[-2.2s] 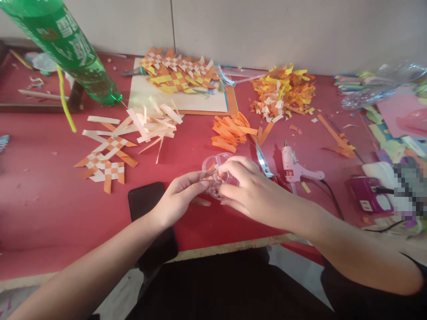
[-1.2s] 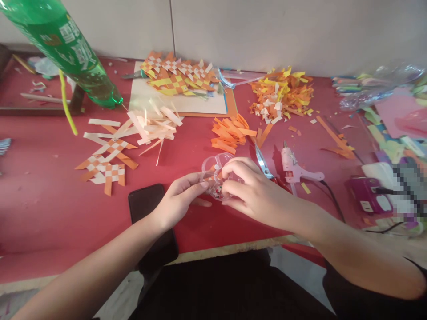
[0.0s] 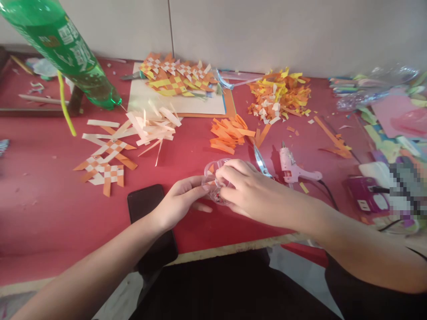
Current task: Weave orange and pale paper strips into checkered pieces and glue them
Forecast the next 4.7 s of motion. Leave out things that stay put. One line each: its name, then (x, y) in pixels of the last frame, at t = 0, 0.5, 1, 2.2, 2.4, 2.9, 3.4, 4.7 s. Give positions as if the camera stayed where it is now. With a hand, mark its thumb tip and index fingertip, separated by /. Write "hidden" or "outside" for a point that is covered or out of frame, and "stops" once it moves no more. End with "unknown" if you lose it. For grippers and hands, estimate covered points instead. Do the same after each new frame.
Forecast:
clear flower-shaped plastic box: (215, 180) (216, 172) (196, 141) (202, 136) stops
checkered woven paper fish: hidden hidden (212, 181) (212, 181) (212, 181) (213, 183) (234, 198) (216, 171)
pink hot glue gun: (292, 168) (292, 168) (292, 168) (292, 168) (292, 168) (306, 176) (336, 195) (280, 201)
left hand: (212, 185)/(219, 181) (204, 175)/(208, 168) (188, 145)/(182, 147) (189, 144)/(191, 142) (194, 139)/(194, 137) (212, 184)/(200, 180) (226, 201)/(225, 187) (206, 177)/(207, 177)
right hand: (228, 192)/(231, 199) (232, 203)/(240, 201) (233, 196)/(232, 194) (293, 157)/(290, 149) (305, 172)/(300, 161) unknown

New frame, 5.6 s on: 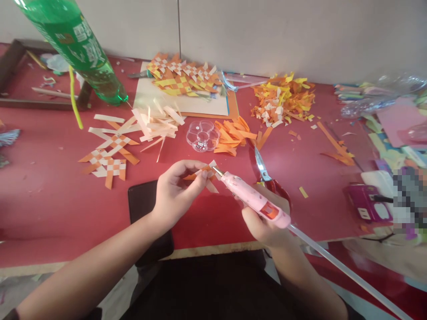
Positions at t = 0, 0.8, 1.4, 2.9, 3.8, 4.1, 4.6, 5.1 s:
checkered woven paper fish: (207, 175) (207, 176) (211, 172) (219, 189) (225, 189) stops
pink hot glue gun: (255, 200) (254, 200) (290, 170) stops
left hand: (207, 172)/(205, 171) (207, 174)/(206, 173) (207, 169)/(204, 170) (218, 188)/(221, 182) (220, 189)/(220, 189) (218, 191)/(221, 193) (219, 192)/(223, 194) (217, 191)/(221, 191)
right hand: (250, 205)/(237, 192) (250, 205)/(241, 203) (305, 175)/(297, 164) (230, 186)/(225, 185) (226, 191)/(225, 185) (229, 196)/(226, 190) (230, 194)/(227, 192) (231, 194)/(229, 190)

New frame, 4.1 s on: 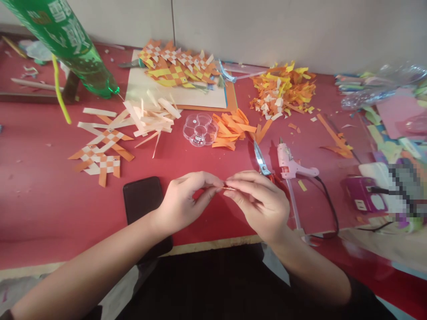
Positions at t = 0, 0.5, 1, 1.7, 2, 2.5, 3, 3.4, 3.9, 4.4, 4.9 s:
clear flower-shaped plastic box: (200, 130) (200, 130) (200, 130) (200, 130) (200, 130) (200, 130) (197, 130) (196, 128) (207, 91) (206, 98) (206, 98)
checkered woven paper fish: (224, 188) (226, 187) (225, 186) (225, 186) (224, 184) (168, 168) (117, 154) (111, 158) stops
right hand: (228, 191)/(225, 185) (229, 189)/(226, 187) (230, 189)/(229, 186) (231, 188)/(228, 186) (228, 187)/(226, 181) (232, 184)/(232, 172) (212, 146)/(207, 149) (209, 142)/(208, 146) (206, 108)/(208, 96) (237, 116)/(228, 113) (229, 148)/(229, 146)

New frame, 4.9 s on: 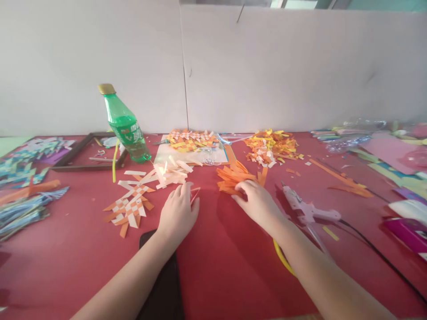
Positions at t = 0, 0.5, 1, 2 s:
folded orange paper strip: hidden (232, 216) (236, 222) (223, 239)
folded orange paper strip: hidden (239, 199) (240, 190) hidden
left hand: (194, 198)/(193, 189) (217, 216)/(218, 213) (233, 247)/(235, 228) (220, 220)/(215, 221)
right hand: (236, 195)/(236, 192) (238, 188)/(238, 189) (249, 180)/(241, 178) (217, 213)/(220, 205)

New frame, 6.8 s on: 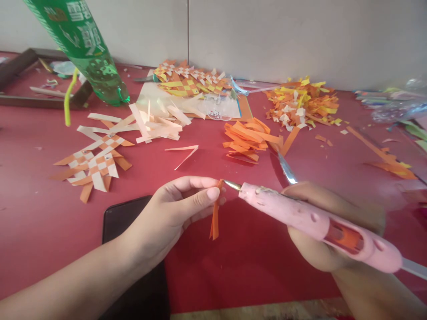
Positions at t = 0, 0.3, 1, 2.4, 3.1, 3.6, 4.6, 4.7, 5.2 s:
pink hot glue gun: hidden (327, 158) hidden (337, 175) stops
folded orange paper strip: (216, 212) (216, 212) (221, 221) (216, 213) (220, 223) (220, 224) stops
folded orange paper strip: hidden hidden hidden (247, 191) (230, 195) stops
left hand: (218, 188)/(216, 186) (219, 191)/(214, 189) (225, 200)/(214, 199) (219, 189)/(215, 187) (223, 200)/(217, 195) (226, 199)/(219, 194) (222, 199)/(221, 192) stops

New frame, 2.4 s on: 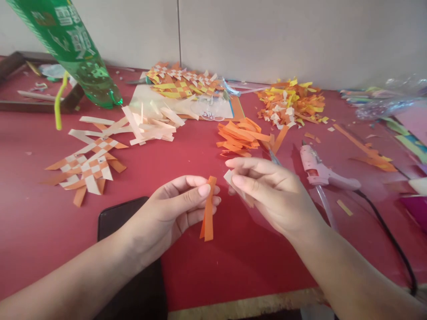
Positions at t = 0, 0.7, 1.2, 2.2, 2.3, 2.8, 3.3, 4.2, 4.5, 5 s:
folded orange paper strip: (209, 210) (214, 219) (214, 220) (212, 221) (211, 221) (212, 222) (215, 224) (209, 224) (207, 222) (205, 221)
folded orange paper strip: (239, 188) (223, 192) (222, 193) (223, 192) (223, 191) (222, 192) (223, 194) stops
left hand: (211, 187)/(208, 186) (216, 197)/(211, 193) (218, 196)/(212, 192) (215, 196)/(214, 190) (214, 194)/(213, 190) (214, 196)/(215, 190) (218, 199)/(219, 192) (226, 204)/(223, 199) (223, 199)/(223, 200) (219, 195)/(218, 201)
right hand: (235, 179)/(231, 166) (227, 191)/(224, 188) (224, 193)/(223, 189) (224, 190)/(225, 189) (226, 190)/(227, 188) (225, 193)/(228, 188) (226, 192)/(229, 189) (225, 196)/(227, 196) (223, 198)/(226, 192) (225, 196)/(231, 205)

